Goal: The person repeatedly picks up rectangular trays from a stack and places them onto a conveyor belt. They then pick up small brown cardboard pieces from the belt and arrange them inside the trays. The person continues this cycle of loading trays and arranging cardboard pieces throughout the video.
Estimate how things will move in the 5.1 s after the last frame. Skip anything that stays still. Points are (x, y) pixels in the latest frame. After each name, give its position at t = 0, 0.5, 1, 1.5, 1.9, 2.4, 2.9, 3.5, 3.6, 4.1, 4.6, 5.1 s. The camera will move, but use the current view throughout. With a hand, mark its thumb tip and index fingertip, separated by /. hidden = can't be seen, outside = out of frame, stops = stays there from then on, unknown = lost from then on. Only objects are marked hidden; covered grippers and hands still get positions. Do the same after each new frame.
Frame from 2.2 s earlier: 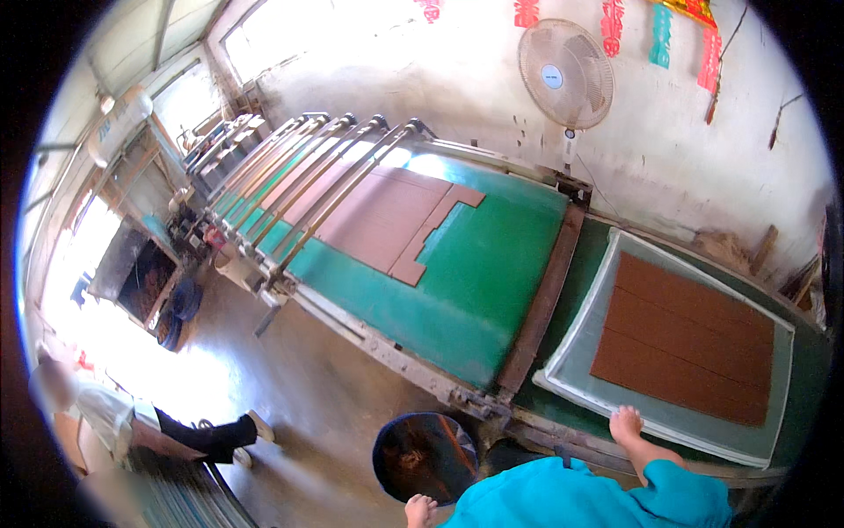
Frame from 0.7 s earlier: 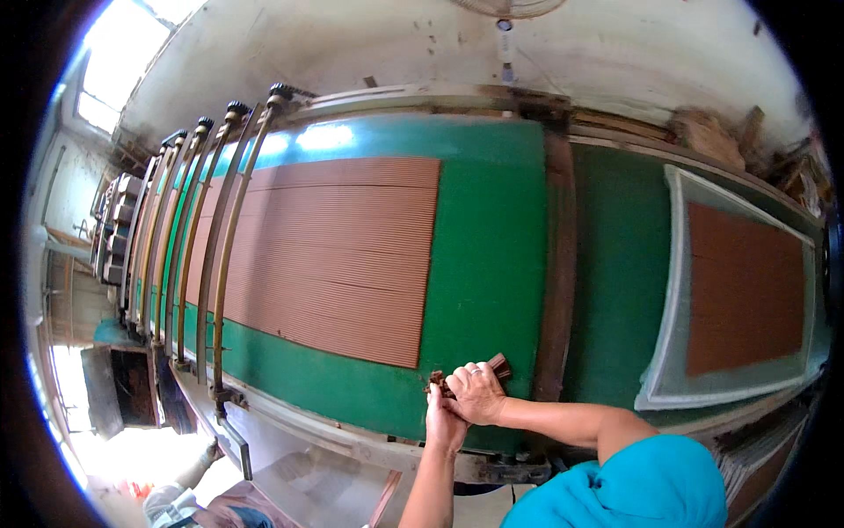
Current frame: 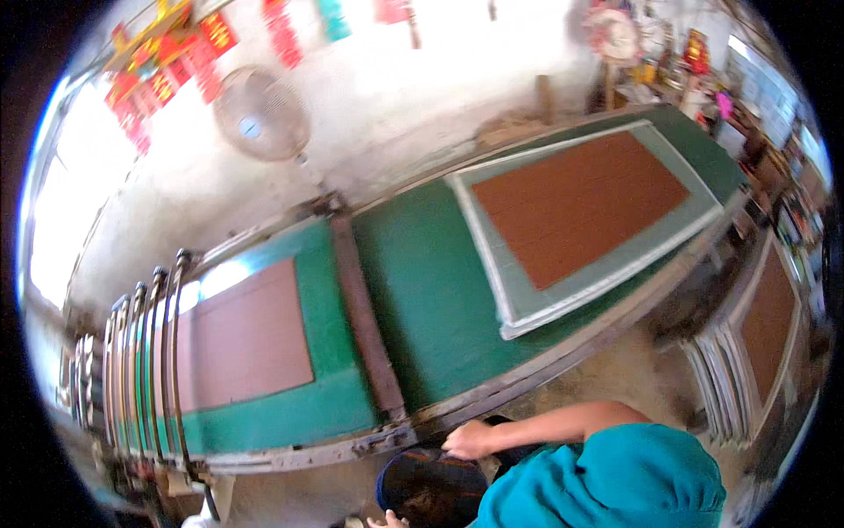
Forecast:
white-framed mesh tray with brown sheet: (583, 211) (583, 211) (603, 202) (642, 209) (673, 217) (723, 262) (781, 298) (802, 311) (799, 313) (784, 313) (786, 306) hidden
left hand: (388, 510)/(372, 510) (463, 309)/(440, 298) (491, 165)/(480, 158) (538, 182)/(531, 194) (569, 151)/(563, 167) (608, 229)/(598, 243) (718, 249)/(707, 257) (749, 276)/(740, 281) (740, 290)/(730, 295) (709, 308)/(704, 315) (539, 440)/(533, 444) (552, 493)/(552, 496)
right hand: (449, 455)/(446, 451) (591, 337)/(584, 346) (607, 306)/(586, 324) (695, 303)/(681, 313) (722, 318)/(710, 329) (746, 385)/(731, 396) (778, 401)/(767, 407) (790, 398)/(783, 405) (782, 405)/(774, 414) (764, 404)/(762, 410) (701, 359)/(700, 357) (632, 313)/(637, 323)

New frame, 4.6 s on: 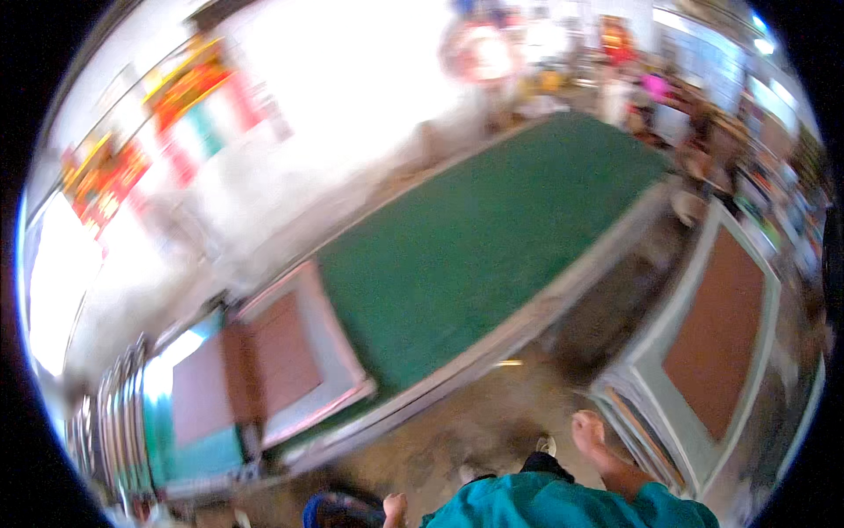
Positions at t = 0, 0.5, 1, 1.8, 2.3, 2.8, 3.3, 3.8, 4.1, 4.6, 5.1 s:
left hand: (409, 496)/(408, 499) outside outside outside outside outside outside outside outside outside outside
right hand: (576, 422)/(575, 418) (464, 384)/(474, 393) (364, 382)/(378, 385) (357, 400)/(369, 401) (372, 395)/(385, 394) (370, 397)/(383, 396) (371, 396)/(382, 395) (378, 396)/(389, 396) (375, 410)/(387, 410) (350, 443)/(364, 439) (336, 421)/(351, 423)

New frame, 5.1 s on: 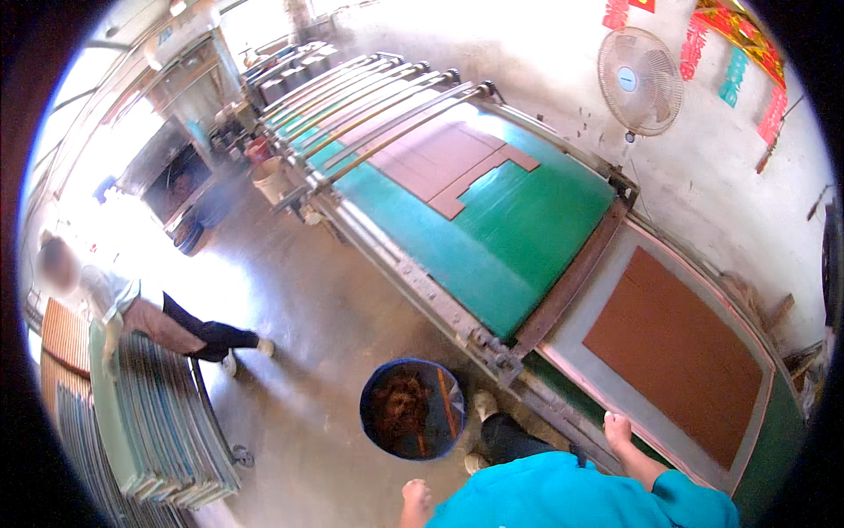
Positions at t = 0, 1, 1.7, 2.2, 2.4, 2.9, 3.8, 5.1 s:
pink-framed mesh tray with brown sheet: (679, 356) (679, 356) (679, 356) (679, 356) (679, 356) (679, 356) (744, 420) hidden
bunch of brown ribbed offcuts: (477, 173) (522, 174) (552, 183) (528, 258) (470, 306) hidden hidden hidden
left hand: (422, 482)/(424, 482) (451, 256)/(444, 262) (478, 273)/(470, 281) (475, 286)/(499, 294) (416, 342)/(408, 332) (477, 379)/(474, 368) (713, 298)/(705, 287) (720, 472)/(711, 474)
right hand: (608, 414)/(609, 426) (489, 222)/(504, 205) (550, 174)/(562, 172) (484, 291)/(494, 292) (432, 340)/(433, 317) (556, 422)/(554, 421) (659, 475)/(637, 472) unknown

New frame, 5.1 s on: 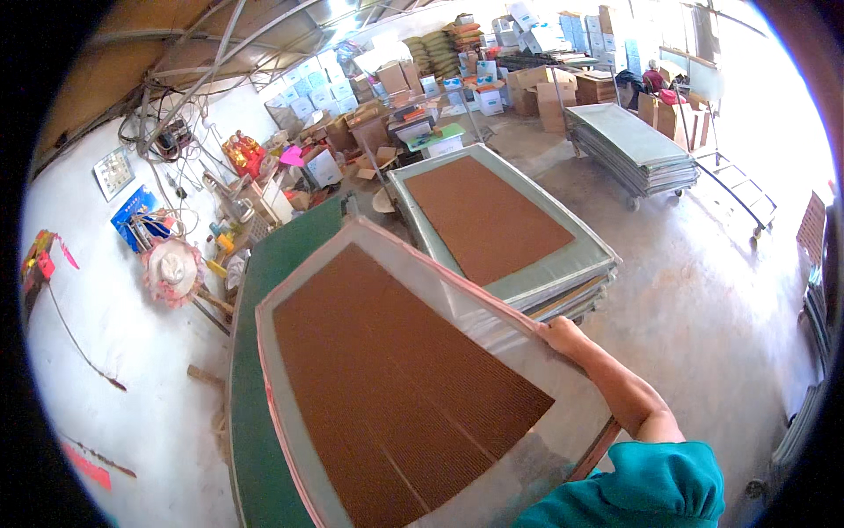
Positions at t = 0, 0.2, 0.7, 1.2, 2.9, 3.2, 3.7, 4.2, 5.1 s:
pink-framed mesh tray with brown sheet: (393, 385) (433, 290) (477, 213) (486, 227) hidden hidden hidden hidden (476, 195)
left hand: outside (357, 436)/(367, 431) (399, 262)/(401, 272) (437, 308)/(436, 318) outside outside outside outside (602, 505)/(597, 499)
right hand: (539, 324)/(549, 333) (570, 252)/(577, 269) (571, 182)/(578, 196) (580, 219)/(590, 229) outside outside outside outside outside

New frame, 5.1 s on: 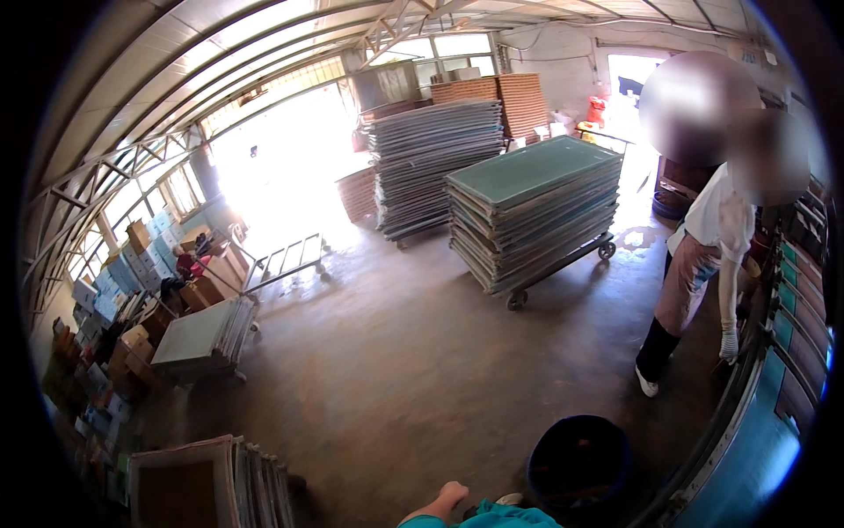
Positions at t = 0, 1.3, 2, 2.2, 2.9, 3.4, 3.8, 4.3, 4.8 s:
left hand: (465, 494)/(461, 497) (531, 455)/(532, 457) (623, 429)/(623, 429) (685, 439)/(684, 437) (729, 476)/(718, 478) (718, 495)/(707, 492) (712, 498)/(707, 512) (674, 432)/(680, 418) (671, 522)/(685, 512)
right hand: outside outside outside (730, 497)/(736, 501) unknown

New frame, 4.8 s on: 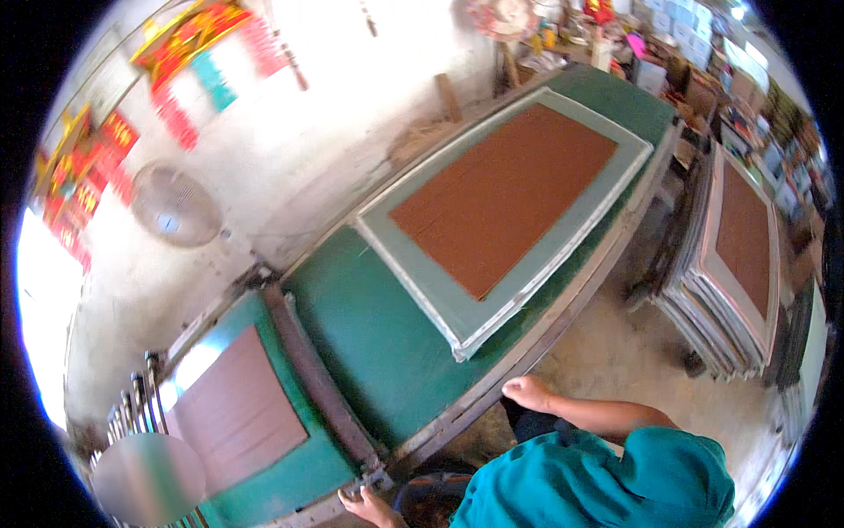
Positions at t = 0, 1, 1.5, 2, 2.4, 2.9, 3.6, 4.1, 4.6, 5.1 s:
white-framed mesh tray with brown sheet: (508, 198) (537, 179) (599, 192) (661, 255) (740, 232) (779, 222) (761, 230) (765, 230) hidden hidden
left hand: (360, 481)/(342, 482) (408, 184)/(396, 194) (441, 223)/(445, 239) (477, 305)/(480, 316) (644, 235)/(637, 247) (712, 207)/(703, 214) (652, 270)/(639, 265) (563, 462)/(554, 465) (586, 509)/(580, 511) (490, 516)/(484, 518)
right hand: (507, 389)/(510, 387) (573, 291)/(563, 315) (685, 274)/(674, 293) (723, 331)/(715, 342) (768, 323)/(759, 333) (795, 306)/(789, 316) (773, 320)/(776, 321) (693, 312)/(691, 305) (587, 313)/(591, 321) (472, 357)/(483, 361)

